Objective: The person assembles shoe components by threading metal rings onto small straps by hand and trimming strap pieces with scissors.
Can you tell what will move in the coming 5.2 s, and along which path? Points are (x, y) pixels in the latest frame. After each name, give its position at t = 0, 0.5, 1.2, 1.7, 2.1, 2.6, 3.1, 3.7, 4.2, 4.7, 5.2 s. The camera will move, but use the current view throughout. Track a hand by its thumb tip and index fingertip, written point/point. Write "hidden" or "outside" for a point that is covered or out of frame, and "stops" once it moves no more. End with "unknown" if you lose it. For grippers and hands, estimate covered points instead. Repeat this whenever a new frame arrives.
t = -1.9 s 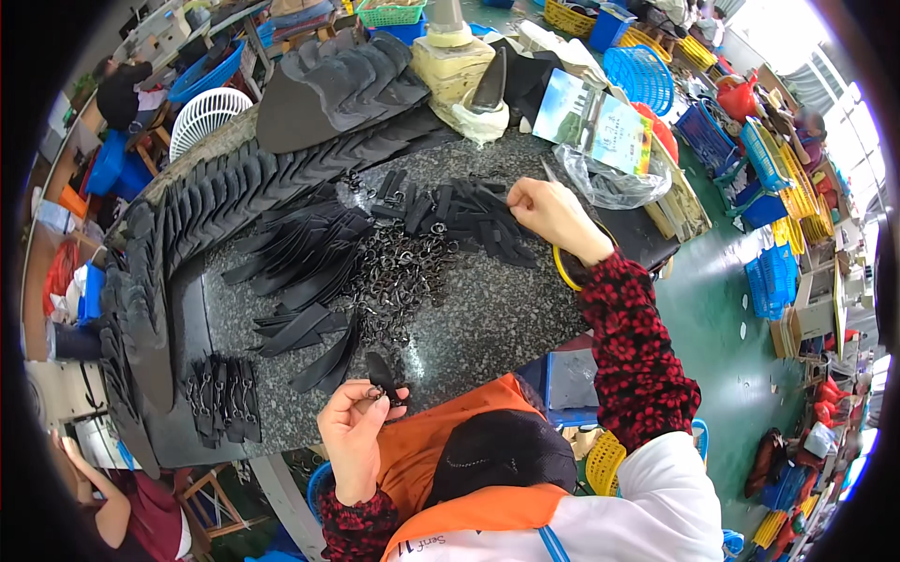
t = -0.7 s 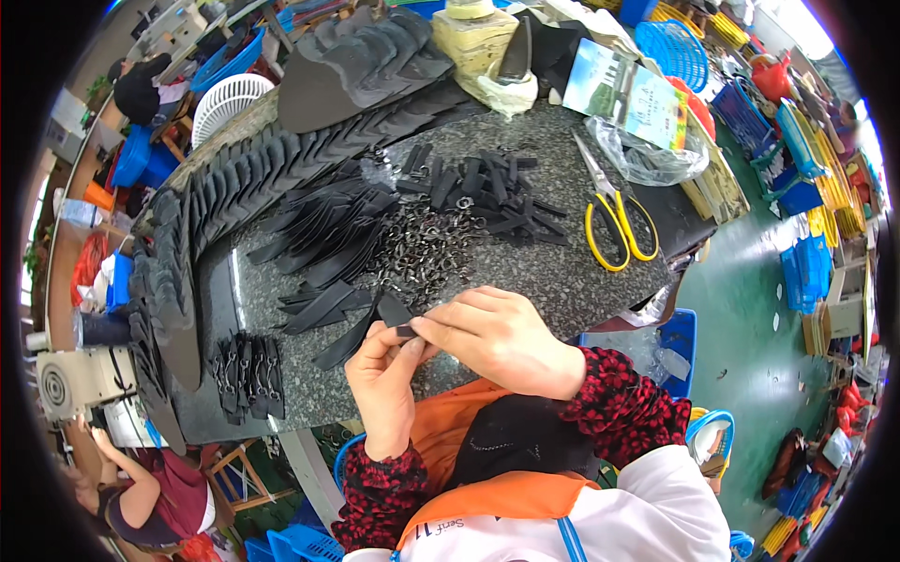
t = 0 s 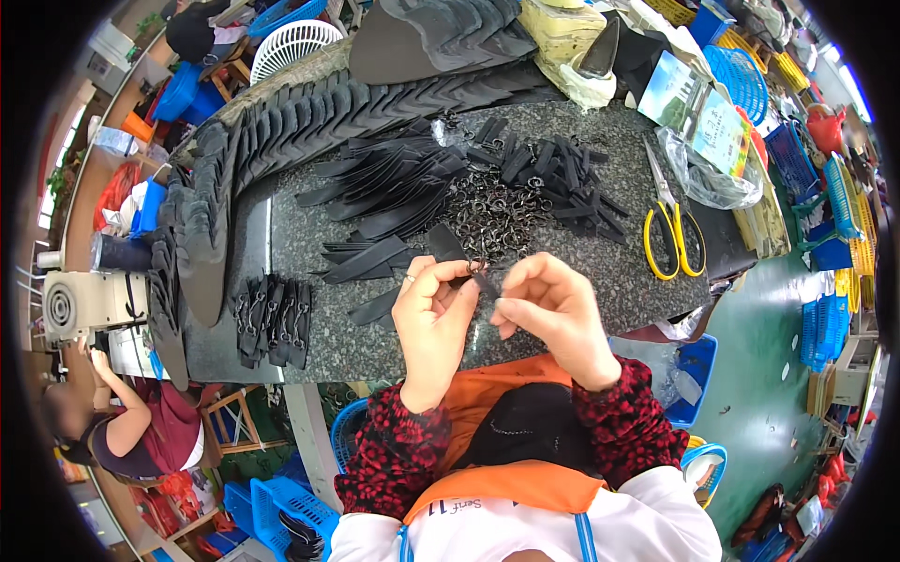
long black strap: (449, 249) (467, 264) (478, 280) (488, 291) (485, 296) (478, 320) (488, 320) (490, 351) (280, 321) (300, 328) (300, 328)
metal ring link: (475, 267) hidden hidden hidden hidden hidden (499, 317) hidden hidden (298, 333) (298, 333)
short black strap: (487, 285) (494, 285) (489, 302) (490, 312) (496, 315) (505, 318) (506, 308) hidden hidden hidden hidden
thin stack of long black straps: (375, 305) (375, 305) (375, 305) (375, 305) (375, 305) (375, 305) (375, 305) (375, 305) (375, 305) (421, 287) (404, 296)
left hand: (468, 281)/(468, 270) (479, 302)/(481, 283) (481, 317)/(490, 302) (472, 313)/(473, 281) (477, 312)/(483, 299) (486, 315)/(480, 309) (489, 327)/(497, 316) (500, 351)/(502, 340) (282, 310)/(275, 308) (408, 309)/(401, 288) (353, 282)/(359, 256)
right hand: (506, 302)/(507, 282) (496, 289)/(495, 268) (501, 304)/(499, 292) (506, 309)/(507, 297) (495, 307)/(504, 289) (511, 321)/(503, 309) (515, 301)/(515, 285) (499, 312)/(527, 329) (497, 299)/(523, 306) (477, 311)/(475, 290) (481, 307)/(472, 293)

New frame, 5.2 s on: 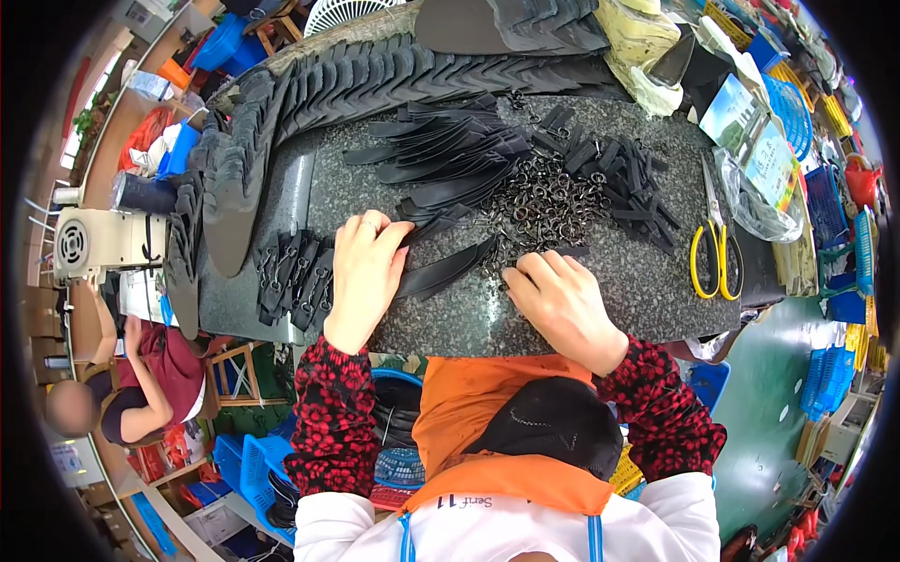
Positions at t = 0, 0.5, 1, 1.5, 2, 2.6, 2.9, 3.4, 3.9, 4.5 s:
bunch of long black straps: (419, 225) (438, 234) (425, 245) (425, 245) (425, 245) (425, 245) (425, 245) (425, 245) (425, 245) (449, 239)
thin stack of long black straps: (446, 271) (465, 261) (436, 273) stops
metal ring link: hidden (522, 261) (529, 297) (527, 311) (508, 297) (516, 290) (521, 287) (529, 292) hidden hidden
short black strap: (571, 251) (571, 251) (571, 251) (571, 251) (571, 251) (570, 268) (554, 313) (537, 310) (526, 309) (557, 309)
short black strap: hidden hidden hidden hidden (628, 226) (617, 245) (611, 254) stops
left hand: (394, 250)/(406, 223) (436, 284)/(437, 243) (515, 312)/(523, 293) (521, 326)/(526, 328) (509, 307)/(518, 306) (518, 298)/(526, 298) (523, 300)/(529, 291) (520, 315)/(524, 303) (524, 322)/(536, 319) (434, 234)/(428, 213)
right hand: (526, 295)/(519, 279) (528, 267)/(530, 264) (541, 297)/(534, 296) (547, 307)/(546, 302) (637, 236)/(639, 229) (583, 276)/(586, 270) (555, 305)/(560, 306) (540, 296)/(537, 285) (542, 314)/(539, 302) (565, 312)/(571, 304)

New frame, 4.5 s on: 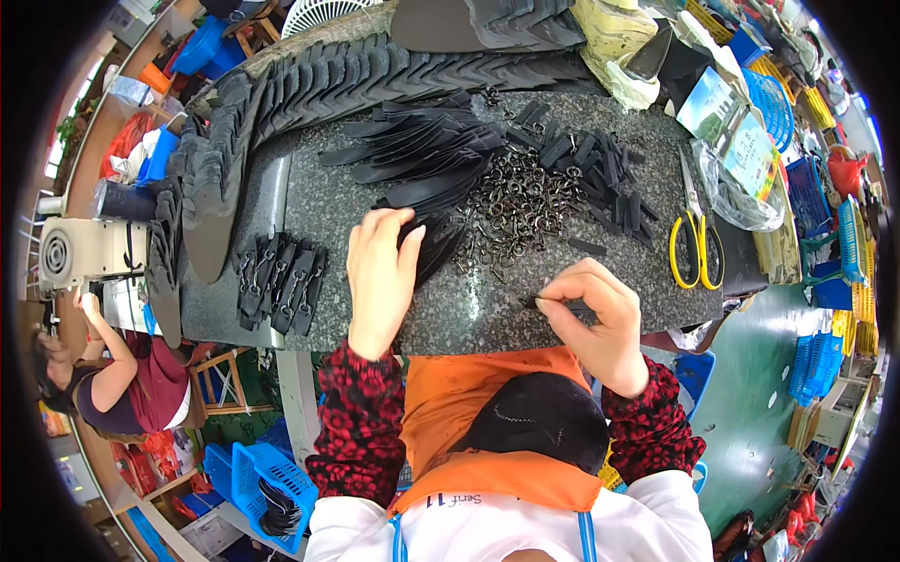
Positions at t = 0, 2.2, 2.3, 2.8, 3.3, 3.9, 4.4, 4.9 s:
metal ring link: hidden hidden hidden hidden hidden hidden (517, 284) (472, 272)
short black strap: (534, 302) (525, 305) (526, 297) (536, 298) (523, 278) (536, 279) (533, 290) (519, 294)
long black strap: hidden (507, 317) (510, 306) (538, 314) (512, 296) (501, 291) (520, 265) (494, 272)
left hand: (411, 231)/(404, 211) (505, 305)/(508, 291) (514, 305)/(511, 293) (525, 307)/(519, 292) (509, 302)/(505, 281) (508, 299)/(509, 285) (499, 292)/(514, 289) (472, 285)/(480, 272)
right hand: (543, 305)/(549, 297) (516, 332)/(522, 331) (527, 321)/(538, 316) (552, 290)/(548, 288) (539, 304)/(554, 279) (525, 302)/(536, 286) (533, 305)/(552, 315) (517, 308)/(532, 292)

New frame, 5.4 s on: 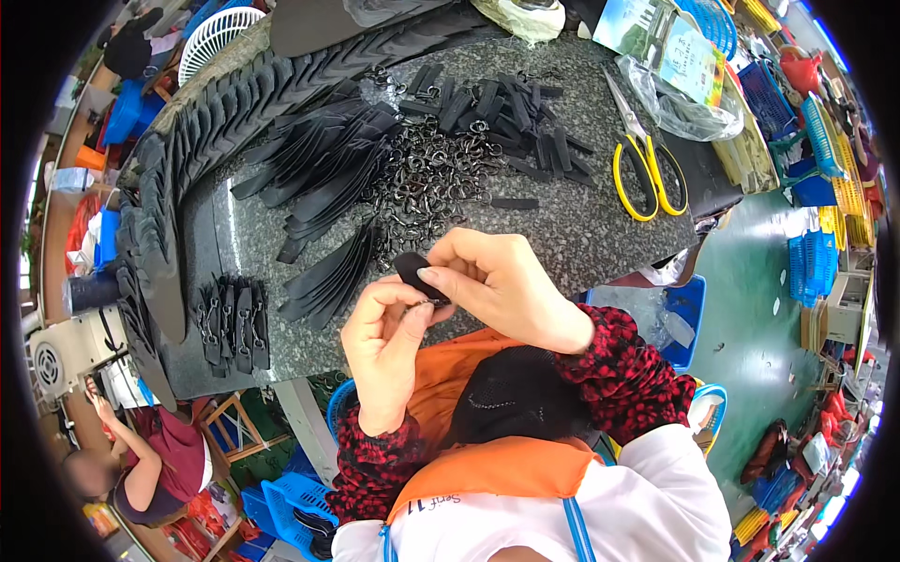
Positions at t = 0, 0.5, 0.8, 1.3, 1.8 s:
metal ring link: (426, 305) (390, 284) (407, 279) (439, 279) (449, 264)
long black strap: (418, 274) (392, 268) (402, 257) (420, 260) (432, 242)
short black strap: (529, 170) (525, 168) (520, 166) (507, 230) (489, 246)
left hand: (416, 298)/(410, 293) (381, 283)/(388, 277) (404, 285)/(401, 274) (435, 297)/(427, 281) (449, 271)/(444, 262)
right hand: (433, 274)/(441, 269) (537, 178)/(539, 168) (537, 178)/(542, 170) (536, 242)/(538, 238) (498, 256)/(498, 235)

